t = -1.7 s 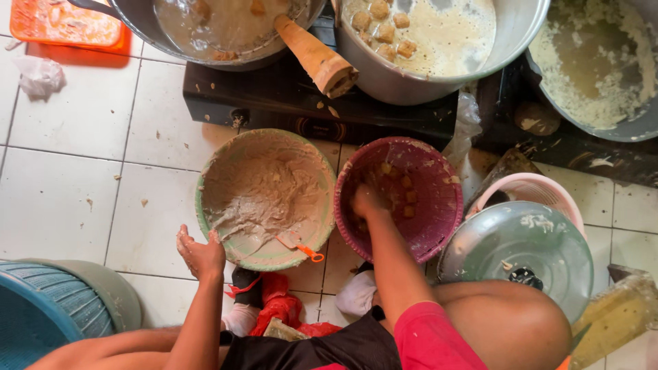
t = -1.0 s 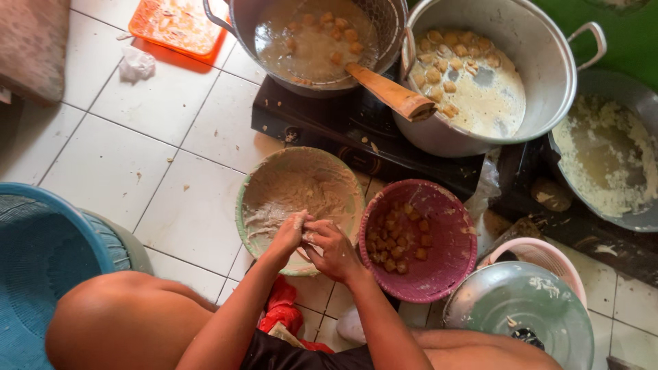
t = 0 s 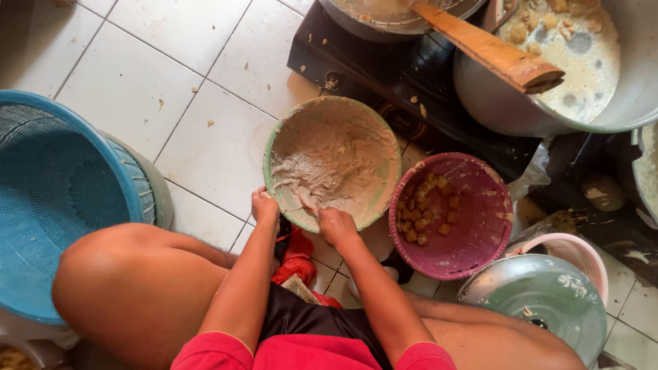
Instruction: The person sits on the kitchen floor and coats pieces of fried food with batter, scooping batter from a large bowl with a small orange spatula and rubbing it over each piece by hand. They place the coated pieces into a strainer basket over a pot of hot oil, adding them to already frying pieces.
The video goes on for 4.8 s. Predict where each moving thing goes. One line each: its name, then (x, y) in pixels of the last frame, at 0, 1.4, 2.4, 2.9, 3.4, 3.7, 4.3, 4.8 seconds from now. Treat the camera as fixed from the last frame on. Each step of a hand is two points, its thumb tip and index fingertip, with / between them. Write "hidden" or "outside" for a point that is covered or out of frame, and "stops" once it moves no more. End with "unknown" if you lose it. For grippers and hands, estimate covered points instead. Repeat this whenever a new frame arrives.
small orange spatula: (313, 209) (371, 178) (360, 170) (377, 175) (352, 183) (344, 215) (356, 219) (356, 219)
fried tofu piece: hidden (347, 198) (336, 146) (352, 153) (315, 146) (380, 29) hidden hidden
left hand: (263, 187)/(265, 180) (352, 197)/(349, 192) (335, 156)/(334, 151) (347, 169)/(350, 147) (326, 148)/(326, 143) (386, 37)/(364, 21) (318, 150)/(305, 123) (315, 174)/(313, 162)
right hand: (320, 215)/(320, 214) (355, 193)/(356, 189) (364, 191)/(350, 195) (380, 190)/(382, 183) (359, 201)/(363, 192) (347, 224)/(354, 217) (418, 204)/(418, 203) (398, 209)/(405, 198)

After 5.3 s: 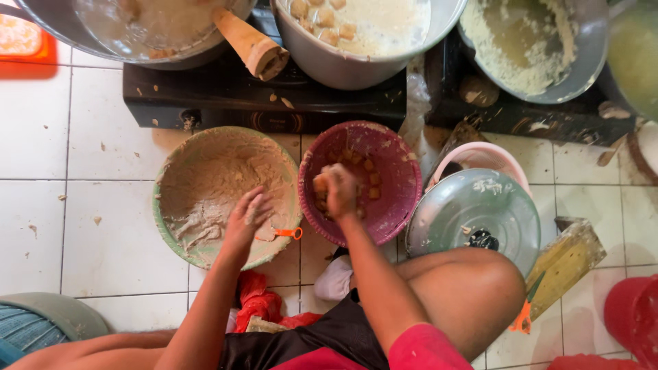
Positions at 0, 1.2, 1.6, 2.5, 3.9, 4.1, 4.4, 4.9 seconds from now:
small orange spatula: (279, 232) (279, 232) (279, 232) (268, 230) (277, 180) (280, 181) (267, 186) (271, 185)
fried tofu piece: (321, 183) (271, 196) (273, 199) (191, 258) (267, 200) (271, 201) (225, 192) (234, 178)
left hand: (258, 197)/(263, 187) (272, 205)/(262, 183) (266, 205)/(269, 198) (191, 251)/(190, 249) (260, 205)/(263, 201) (263, 209)/(266, 203) (216, 193)/(221, 191) (235, 202)/(222, 169)
right hand: (326, 166)/(325, 182) (283, 197)/(286, 195) (279, 203)/(280, 196) (279, 232)/(279, 230) (274, 200)/(274, 201) (280, 201)/(276, 200) (277, 198)/(273, 212) (279, 198)/(278, 187)

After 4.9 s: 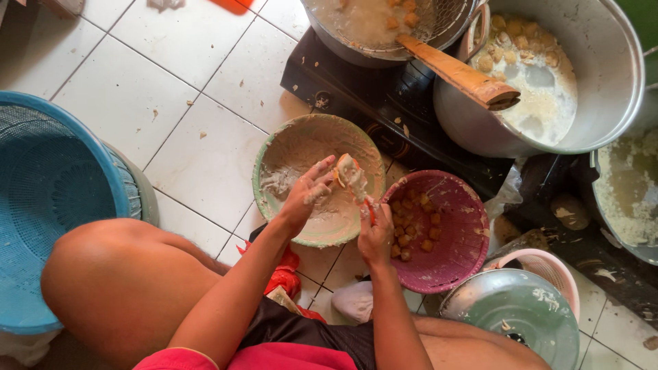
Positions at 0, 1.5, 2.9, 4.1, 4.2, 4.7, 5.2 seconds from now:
small orange spatula: (362, 192) (335, 232) (335, 232) (310, 215) (304, 208) (276, 218) (328, 200)
fried tofu piece: hidden hidden (353, 200) (251, 211) (250, 212) (251, 214) (284, 190)
left hand: (333, 189)/(335, 157) (273, 139)/(256, 133) (344, 193)/(346, 195) (250, 207)/(249, 207) (250, 208)/(249, 208) (252, 207)/(249, 207) (288, 186)/(285, 184)
right hand: (363, 207)/(365, 197) (374, 215)/(374, 215) (359, 201)/(360, 196) (321, 224)/(325, 228) (310, 217)/(316, 219) (278, 223)/(277, 220) (320, 215)/(322, 213)

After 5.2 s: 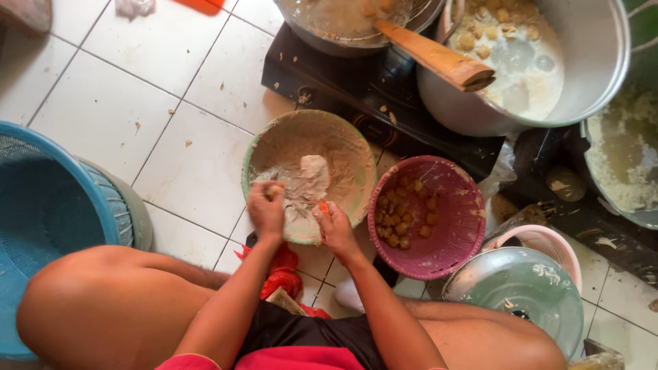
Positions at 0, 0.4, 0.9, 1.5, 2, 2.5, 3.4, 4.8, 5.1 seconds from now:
small orange spatula: (320, 195) (355, 190) (348, 186) (338, 195) (347, 185) (363, 181) (327, 217) (327, 228) (327, 228)
fried tofu piece: (275, 190) (329, 201) (318, 181) (302, 168) (320, 177) (326, 171) (321, 136) hidden hidden
left hand: (278, 186)/(275, 183) (330, 205)/(326, 190) (315, 178)/(320, 179) (306, 163)/(299, 160) (316, 171)/(307, 154) (317, 182)/(318, 148) (329, 136)/(326, 123) (266, 188)/(245, 162) (282, 198)/(261, 168)
right hand: (314, 212)/(316, 210) (343, 203)/(344, 201) (343, 202)/(337, 208) (351, 203)/(335, 215) (355, 203)/(354, 199) (368, 198)/(368, 195) (333, 230)/(338, 225) (405, 232)/(428, 223) (410, 227)/(417, 230)

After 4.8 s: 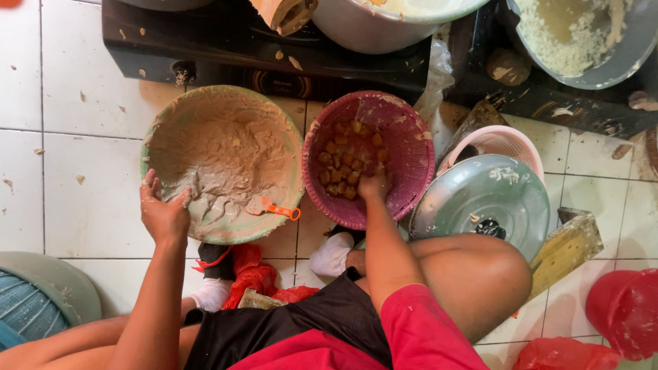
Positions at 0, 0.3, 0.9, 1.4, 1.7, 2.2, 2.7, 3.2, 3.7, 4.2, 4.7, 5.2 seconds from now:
small orange spatula: (272, 209) (272, 209) (272, 209) (272, 209) (272, 209) (256, 202) (217, 213) (272, 165) (288, 156) (265, 163) (265, 163) (268, 157)
fried tofu piece: hidden hidden hidden (255, 164) (178, 162) (168, 216) (168, 220) (263, 179) (273, 177) (238, 168) (232, 155) (208, 137)
left hand: (189, 188)/(152, 169) (211, 193)/(171, 169) (217, 182)/(204, 164) (243, 167)/(254, 164) (179, 156)/(184, 152) (174, 199)/(169, 211) (170, 203)/(163, 214) (262, 191)/(254, 184) (270, 188)/(258, 187) (231, 161)/(238, 164) (236, 170)/(226, 138) (216, 148)/(213, 126)
right hand: (363, 169)/(382, 151) (365, 163)/(374, 163) (373, 155)/(381, 153) (258, 176)/(263, 166) (278, 192)/(279, 179) (270, 204)/(269, 201) (231, 219)/(221, 220) (263, 182)/(269, 180) (283, 175)/(283, 170) (274, 178)/(271, 188) (280, 174)/(281, 171) (287, 169)/(290, 163)

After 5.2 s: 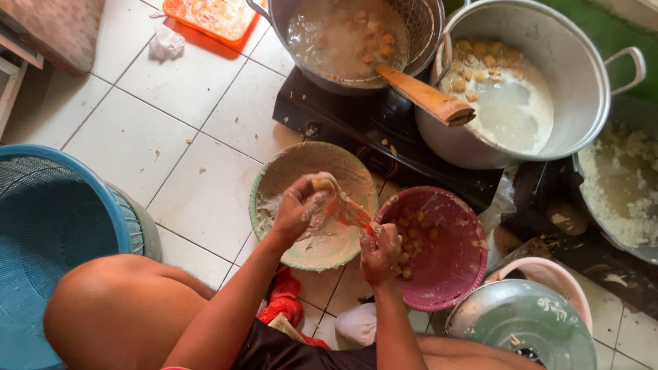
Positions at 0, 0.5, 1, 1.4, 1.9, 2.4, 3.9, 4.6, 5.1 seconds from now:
small orange spatula: (356, 215) (353, 198) (326, 244) (327, 256) (327, 256) (327, 256) (326, 248) (339, 225) (362, 217)
fried tofu piece: (323, 183) (334, 171) (331, 148) hidden hidden hidden hidden hidden hidden
fried tofu piece: hidden hidden hidden hidden hidden hidden (248, 229) (306, 218) (341, 232)
left hand: (326, 192)/(329, 178) (332, 183)/(340, 160) (339, 144)/(345, 140) (315, 132)/(307, 105) (289, 220)/(278, 195) (295, 225)/(289, 210) (253, 218)/(247, 223) (313, 211)/(307, 218) (347, 226)/(345, 233)
right hand: (364, 231)/(367, 227) (359, 218)/(355, 214) (330, 258)/(331, 247) (336, 239)/(337, 229) (407, 253)/(411, 252) (390, 255)/(402, 238) (327, 252)/(329, 252) (327, 240)/(330, 236) (354, 230)/(349, 233)

